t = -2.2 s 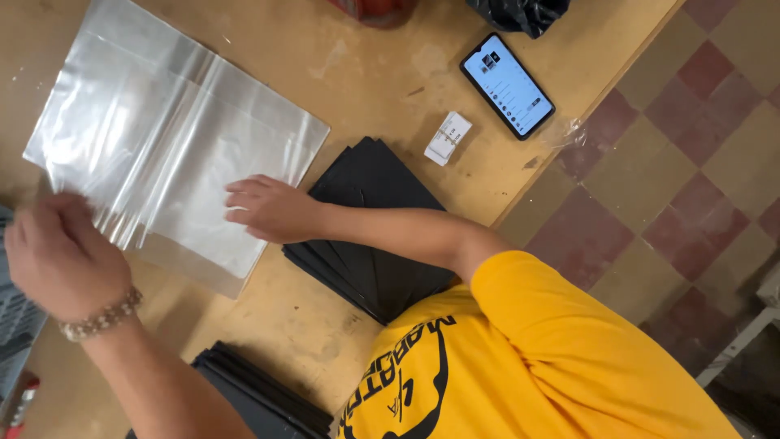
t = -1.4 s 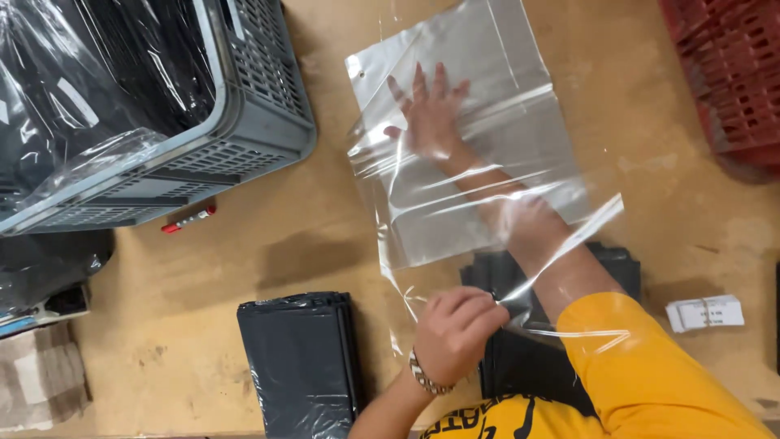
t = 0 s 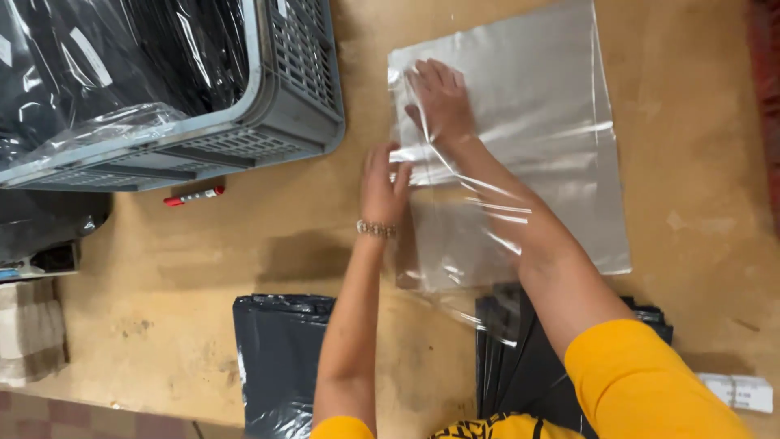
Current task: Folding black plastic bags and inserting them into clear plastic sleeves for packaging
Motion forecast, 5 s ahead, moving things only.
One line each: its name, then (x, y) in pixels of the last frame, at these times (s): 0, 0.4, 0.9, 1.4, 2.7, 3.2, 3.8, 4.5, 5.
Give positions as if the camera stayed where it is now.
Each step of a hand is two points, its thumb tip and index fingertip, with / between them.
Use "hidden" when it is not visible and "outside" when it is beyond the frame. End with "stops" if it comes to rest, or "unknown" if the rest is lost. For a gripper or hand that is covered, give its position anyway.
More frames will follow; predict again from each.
clear plastic sleeve: (461, 226) (466, 224) (457, 216) (474, 285) outside (308, 322) (290, 362) (274, 370) (280, 373)
left hand: (407, 166)/(400, 147) (402, 74)/(406, 51) (399, 77)/(400, 76) (393, 196)/(394, 193) outside (237, 432)/(207, 402) (250, 429)/outside (286, 422)/(284, 418) (289, 420)/(277, 422)
right hand: (412, 105)/(414, 68) (414, 93)/(403, 76) (425, 97)/(414, 83) (416, 121)/(411, 97) (324, 402)/(334, 416) (379, 314)/(387, 325) (385, 339)/(404, 341) (294, 432)/(304, 420) (291, 437)/(305, 430)

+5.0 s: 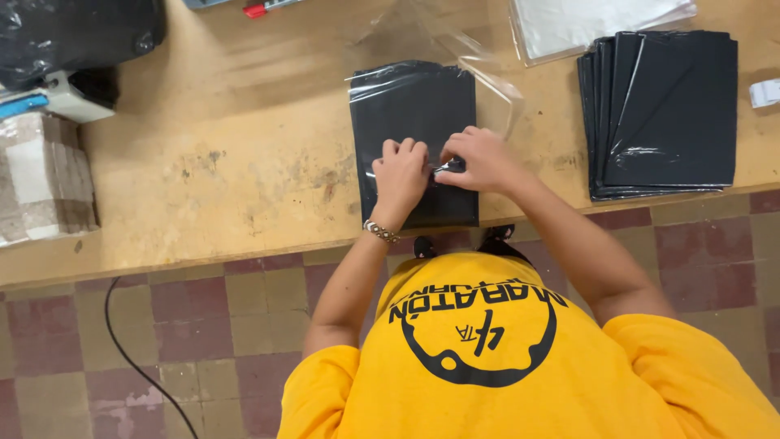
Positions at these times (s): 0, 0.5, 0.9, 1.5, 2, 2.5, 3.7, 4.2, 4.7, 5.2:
clear plastic sleeve: (433, 95) (417, 90) (415, 82) (414, 89) (416, 92) (400, 42) (413, 21) (397, 30) (397, 29) (404, 43)
left hand: (427, 169)/(420, 163) (408, 152)/(402, 156) (416, 147)/(411, 151) (371, 161)/(367, 162) (387, 136)/(375, 137) (340, 77)/(341, 75) (371, 98)/(372, 106) (353, 96)/(358, 104) (340, 80)/(348, 102) (358, 103)/(346, 117)
right hand: (438, 171)/(452, 162) (424, 172)/(436, 148) (422, 166)/(429, 154) (491, 128)/(495, 123) (520, 45)/(534, 42) (465, 58)/(466, 60) (449, 84)/(452, 88) (455, 84)/(453, 90) (466, 68)/(464, 83) (453, 82)/(472, 100)

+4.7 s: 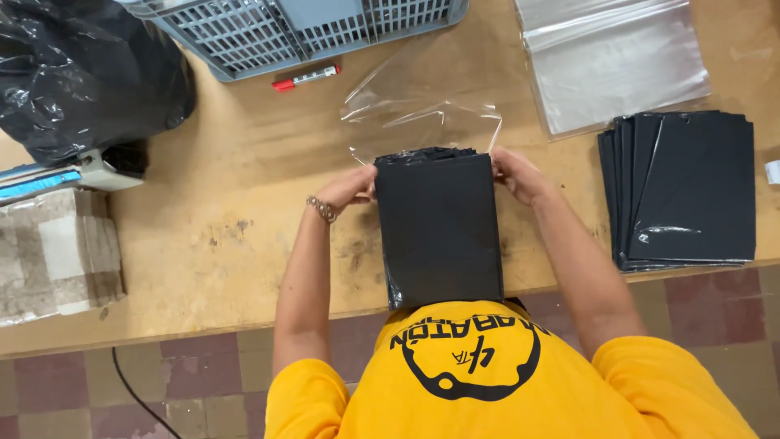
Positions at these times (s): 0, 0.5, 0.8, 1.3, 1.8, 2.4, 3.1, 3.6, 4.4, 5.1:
clear plastic sleeve: (423, 110) (429, 122) (426, 132) (426, 174) (445, 177) (430, 120) (445, 150) stops
stack of folded black bags: (439, 229) (439, 229) (439, 229) (432, 230) (451, 184) (438, 115) (444, 139) (436, 145) stops
bundle of white paper labels: (773, 172) (773, 172) (773, 172) (773, 172) (773, 172) (773, 172) outside outside outside outside
left hand: (370, 163)/(377, 183) (387, 184)/(376, 198) (363, 201)/(360, 198) (376, 261)/(376, 260) (344, 197)/(349, 213) (350, 172)/(347, 199) (469, 254)/(455, 245) outside (770, 189)/outside (770, 192)/outside
right hand: (492, 152)/(490, 165) (478, 162)/(497, 180) (495, 173)/(502, 175) (496, 233)/(492, 215) (545, 139)/(544, 163) (579, 111)/(573, 115) outside outside outside outside

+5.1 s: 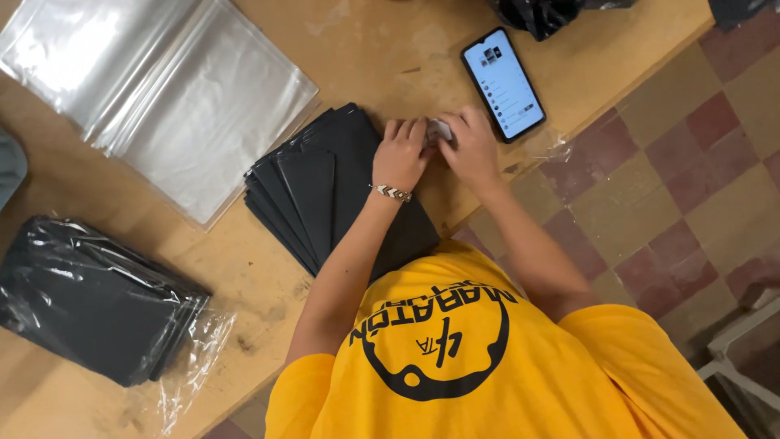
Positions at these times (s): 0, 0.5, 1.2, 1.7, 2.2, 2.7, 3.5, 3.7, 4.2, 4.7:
clear plastic sleeve: (107, 307) (107, 307) (107, 307) (107, 307) (107, 307) (107, 307) (104, 317) (96, 332) (107, 326) (155, 303)
stack of folded black bags: (97, 301) (97, 301) (97, 301) (97, 301) (97, 301) (97, 301) (97, 301) (97, 301) (97, 301) (132, 298)
bundle of white paper labels: (436, 130) (432, 131) (436, 130) (435, 130) (451, 153) (407, 147) (420, 139) stops
single white paper label: hidden hidden hidden (473, 107) (438, 131) (335, 205) (218, 401) (213, 409) (104, 288) (81, 309)
left hand: (432, 149)/(424, 118) (431, 148)/(423, 119) (424, 149)/(422, 123) (431, 148)/(422, 120) (429, 146)/(415, 133) (318, 230)/(310, 226) (162, 401)/(157, 413) (152, 422)/(149, 429) (176, 412)/(176, 419) (200, 409)/(204, 413)
right hand: (438, 136)/(438, 116) (439, 140)/(443, 119) (425, 137)/(442, 125) (488, 109)/(493, 106) (451, 139)/(469, 127) (381, 156)/(388, 141) (201, 419)/(181, 416) (182, 436)/(177, 438) (88, 345)/(61, 330) (251, 354)/(253, 351)

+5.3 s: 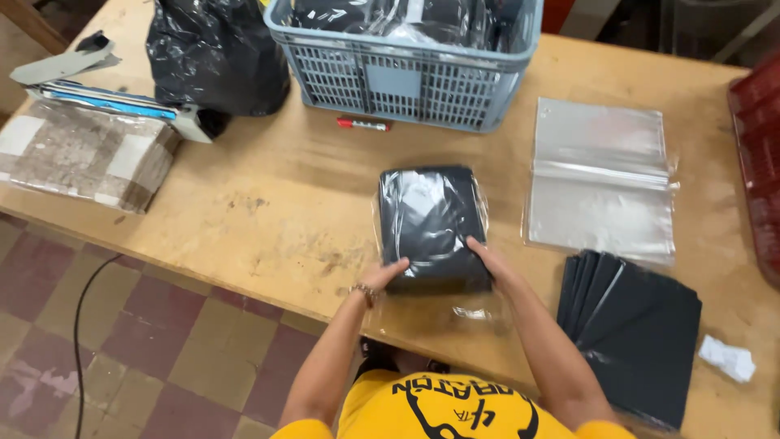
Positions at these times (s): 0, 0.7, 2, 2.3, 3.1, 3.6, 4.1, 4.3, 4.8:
clear plastic sleeve: (434, 238) (377, 201) outside stops
stack of folded black bags: (434, 229) (376, 199) outside stops
single white paper label: (417, 195) (367, 153) outside stops
clear plastic sleeve: hidden hidden (596, 175) (596, 175) (573, 184) (591, 173) (598, 167) (601, 166) (604, 164)
left hand: (416, 264)/(394, 265) (294, 239)/(293, 239) (472, 224)/(479, 220) (543, 164)/(540, 156) (524, 117)/(517, 115) (544, 111)/(542, 110) (551, 125)/(559, 112) (546, 122)/(557, 106) (568, 118)/(567, 100)
right hand: (456, 238)/(467, 247) (405, 232)/(414, 217) (568, 238)/(573, 234) (628, 240)/(636, 236) (666, 250)/(669, 242) (607, 185)/(610, 175) (557, 115)/(570, 113) (559, 112)/(591, 99) (562, 117)/(568, 118)

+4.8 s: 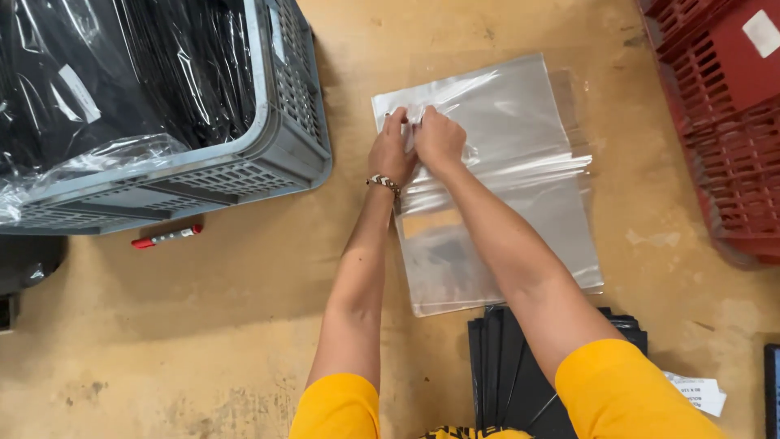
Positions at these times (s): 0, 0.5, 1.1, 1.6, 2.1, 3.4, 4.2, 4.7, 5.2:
stack of folded black bags: (536, 372) (536, 372) (536, 372) (536, 372) (536, 372) (529, 375) (540, 383) (547, 406) (547, 415)
clear plastic sleeve: (490, 183) (487, 191) (387, 268) (292, 392) (210, 389) outside stops
left hand: (419, 139)/(408, 113) (413, 135)/(405, 119) (294, 321)/(299, 325) (221, 395)/(221, 396) (220, 383)/(187, 382) outside (504, 363)/(490, 373) (486, 367)/(471, 357) unknown
right hand: (419, 126)/(428, 123) (448, 122)/(449, 127) (436, 404)/(445, 386) outside/(390, 406) outside outside outside outside outside

